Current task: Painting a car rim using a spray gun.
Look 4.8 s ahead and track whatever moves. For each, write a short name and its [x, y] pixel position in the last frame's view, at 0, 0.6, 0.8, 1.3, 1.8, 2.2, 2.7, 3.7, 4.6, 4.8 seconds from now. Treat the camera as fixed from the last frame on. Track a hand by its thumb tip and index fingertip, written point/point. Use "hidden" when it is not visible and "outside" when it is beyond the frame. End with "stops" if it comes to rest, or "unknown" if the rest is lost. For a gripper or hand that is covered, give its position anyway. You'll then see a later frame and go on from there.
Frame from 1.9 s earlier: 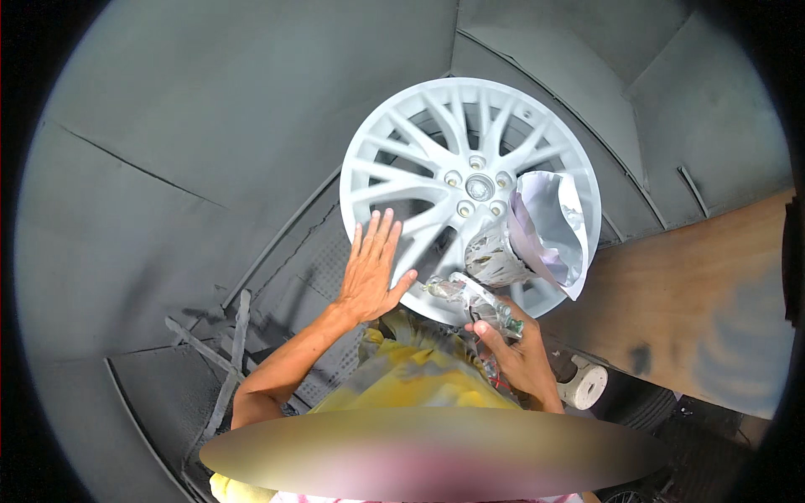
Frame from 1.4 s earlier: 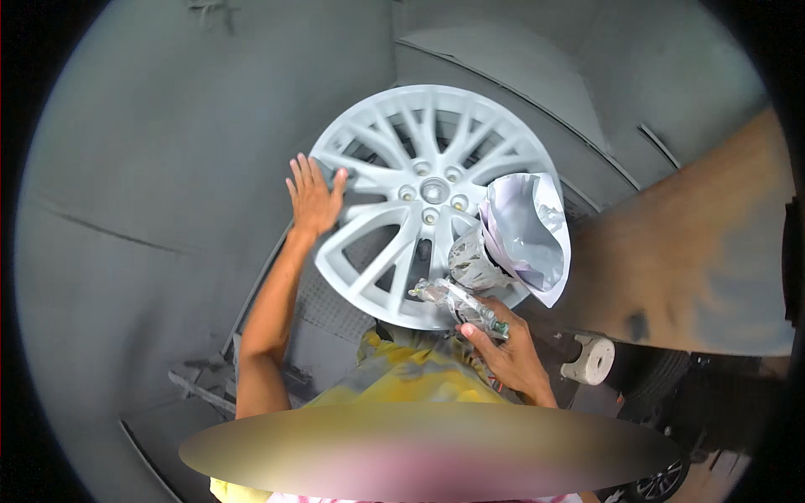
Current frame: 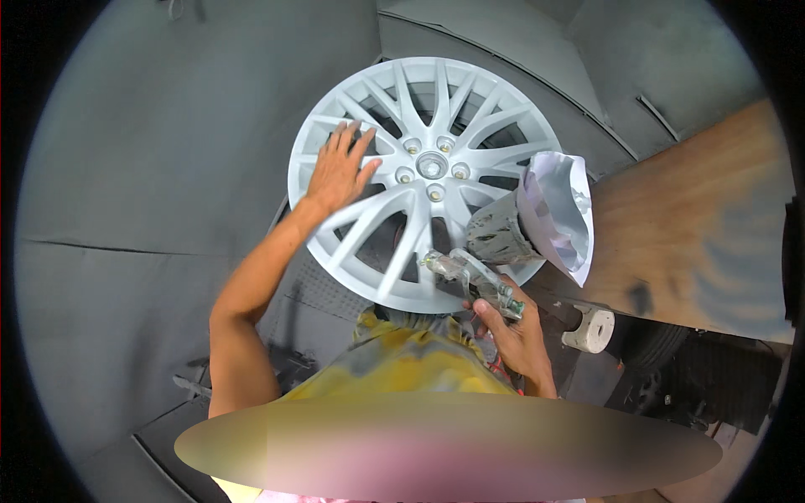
white alloy car rim: [428, 182] [448, 184] [436, 182] [401, 181] [404, 172] [428, 159] [433, 138] [435, 159] [417, 178] [411, 187]
spray gun with paper-lined cup: [501, 249] [490, 247] [494, 245] [519, 266] [518, 235] [489, 142] [515, 120] [601, 286] [536, 350] [560, 358]
left hand: [375, 163]/[370, 134] [360, 222]/[325, 190] [332, 151]/[298, 139] [475, 94]/[449, 70] [458, 191]/[464, 147] [417, 203]/[419, 165] [383, 182]/[386, 145] [536, 107]/[512, 78] [505, 206]/[503, 178] [490, 223]/[490, 199]
right hand: [476, 303]/[479, 281] [474, 304]/[469, 279] [474, 303]/[473, 279] [475, 305]/[481, 289] [478, 278]/[482, 263] [475, 187]/[475, 185] [501, 158]/[499, 164] [565, 316]/[562, 297] [507, 372]/[510, 357] [527, 372]/[532, 358]

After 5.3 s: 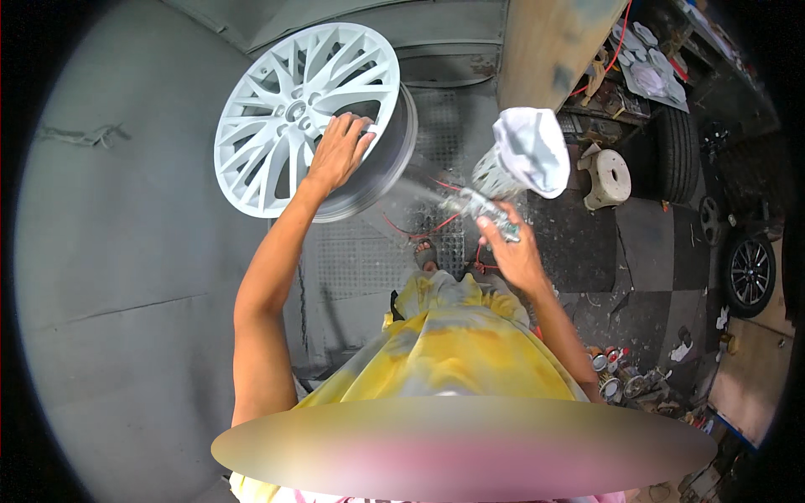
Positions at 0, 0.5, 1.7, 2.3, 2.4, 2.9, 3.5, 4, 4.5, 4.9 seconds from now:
white alloy car rim: [309, 121] [304, 133] [293, 184] [294, 186] [295, 186] [293, 190] [284, 208] [274, 242] [269, 248] [269, 248]
spray gun with paper-lined cup: [502, 185] [506, 199] [437, 279] [439, 281] [422, 287] [472, 261] [458, 279] [434, 313] [418, 323] [419, 310]
left hand: [371, 136]/[368, 123] [344, 173]/[345, 161] [253, 234]/[243, 241] [249, 231]/[239, 235] [248, 230]/[238, 233] [240, 225]/[231, 224] [266, 241]/[261, 236] [248, 259]/[246, 252] [371, 337]/[363, 319] [361, 347]/[365, 350]
right hand: [482, 220]/[485, 210] [486, 243]/[487, 229] [428, 311]/[436, 296] [423, 315]/[429, 303] [411, 321]/[417, 308] [444, 291]/[456, 278] [428, 313]/[437, 299] [412, 347]/[418, 332] [398, 352]/[407, 331] [396, 344]/[408, 323]

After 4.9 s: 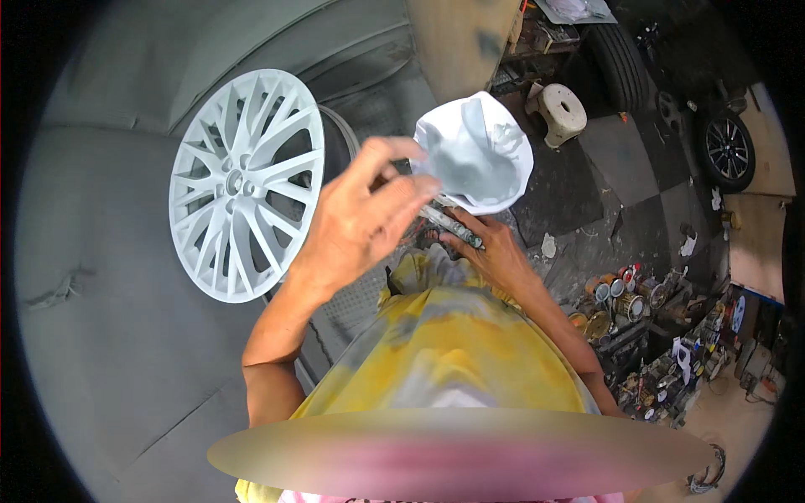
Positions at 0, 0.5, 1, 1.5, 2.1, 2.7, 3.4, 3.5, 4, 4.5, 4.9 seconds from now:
white alloy car rim: [250, 185] [250, 185] [250, 185] [250, 185] [252, 193] [255, 193] [264, 204] [265, 208] [267, 217] [283, 257] [284, 262]
spray gun with paper-lined cup: [463, 184] [458, 187] [482, 196] [489, 186] [534, 170] [474, 203] [502, 210] [517, 192] [472, 246] [514, 213] [527, 211]
left hand: [422, 200]/[436, 185] [416, 208]/[425, 182] [441, 199]/[427, 219] [455, 191]/[445, 213] [298, 246]/[273, 243] [300, 262]/[277, 254] [276, 299]/[263, 284] [275, 303]/[262, 287] [251, 318]/[241, 303] [329, 305]/[312, 302] [333, 313]/[307, 314]
right hand: [446, 240]/[451, 211] [442, 242]/[446, 218] [459, 246]/[462, 217] [476, 233]/[478, 209] [511, 207]/[509, 192] [472, 255]/[467, 238] [502, 258]/[492, 242] [507, 243]/[500, 226] [479, 288]/[474, 273] [504, 253]/[501, 240] [507, 252]/[506, 234]

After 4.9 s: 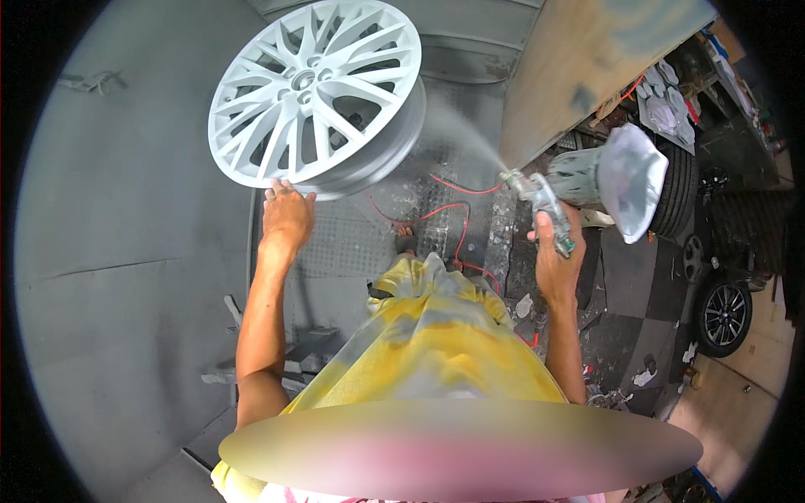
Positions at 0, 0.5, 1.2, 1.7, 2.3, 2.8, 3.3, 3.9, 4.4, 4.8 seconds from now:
white alloy car rim: [314, 96] [311, 108] [311, 129] [309, 139] [302, 151] [302, 151] [302, 151] [314, 140] [299, 166] [291, 175]
spray gun with paper-lined cup: [577, 187] [540, 203] [513, 209] [468, 239] [474, 237] [534, 154] [507, 114] [505, 144] [451, 237] [526, 205]
left hand: [311, 195]/[284, 183] [269, 203]/[252, 198] [238, 203]/[234, 202] [237, 207]/[231, 199] [384, 322]/[384, 317] [337, 295]/[345, 293] [219, 220]/[226, 218] [269, 163]/[265, 154] [242, 180]/[229, 171] [239, 210]/[229, 198]
right hand: [538, 216]/[542, 203] [502, 239]/[503, 225] [483, 244]/[490, 232] [451, 274]/[451, 261] [459, 269]/[459, 261] [509, 182]/[512, 175] [488, 138]/[492, 140] [476, 174]/[481, 172] [430, 269]/[436, 260] [490, 237]/[496, 228]

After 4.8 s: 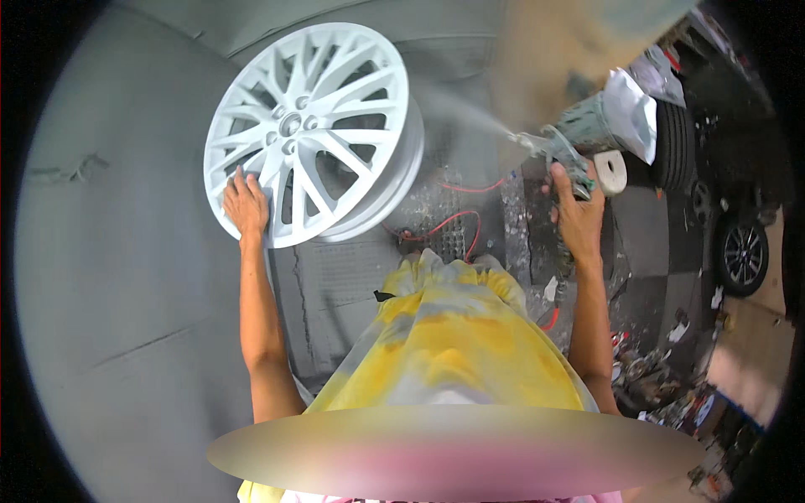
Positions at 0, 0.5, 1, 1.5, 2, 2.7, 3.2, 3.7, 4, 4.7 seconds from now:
white alloy car rim: [308, 133] [308, 132] [308, 135] [311, 137] [311, 131] [320, 96] stops
spray gun with paper-lined cup: [585, 136] [470, 97] [321, 65] [261, 98] [277, 24] outside outside outside outside outside
left hand: [252, 178]/[239, 168] [294, 154]/[274, 141] [305, 180]/[299, 142] [277, 173]/[267, 150] [251, 187]/[244, 182] [423, 162]/[429, 159] [324, 228]/[332, 222] [319, 224]/[324, 217] [311, 221]/[317, 220] [337, 224]/[342, 216]
right hand: [552, 171]/[553, 164] [452, 152]/[461, 134] [319, 111]/[332, 98] [266, 131]/[279, 120] [282, 64]/[297, 48] outside outside outside outside outside

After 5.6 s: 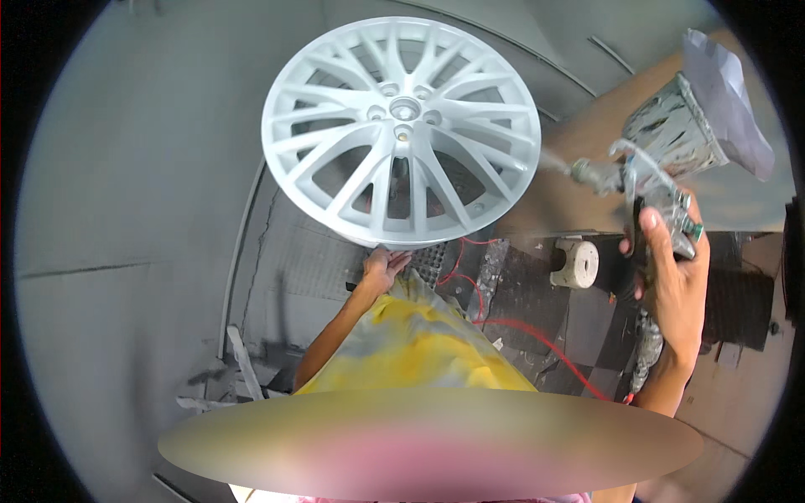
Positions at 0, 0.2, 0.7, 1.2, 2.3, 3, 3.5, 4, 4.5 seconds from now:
spray gun with paper-lined cup: [659, 153] [650, 195] [672, 330] [597, 417] [614, 394] [553, 407] [556, 410] [536, 414] [536, 412]
paint-covered stirring stick: hidden hidden hidden hidden [546, 444] [505, 421] [517, 424] stops
left hand: [386, 253]/[395, 245] [400, 260]/[409, 247] [411, 277]/[407, 278] [554, 405]/[548, 395] [603, 396]/[594, 396] [551, 407]/[545, 402] [553, 409]/[546, 405] [540, 424]/[534, 421] [539, 424]/[534, 420]
right hand: [647, 210]/[646, 191] [639, 248]/[636, 225] [644, 359]/[654, 334] [575, 422]/[588, 417] [516, 420]/[514, 420] [481, 429]/[474, 431] [487, 419]/[482, 422] [454, 411]/[447, 415] [455, 413]/[448, 415]

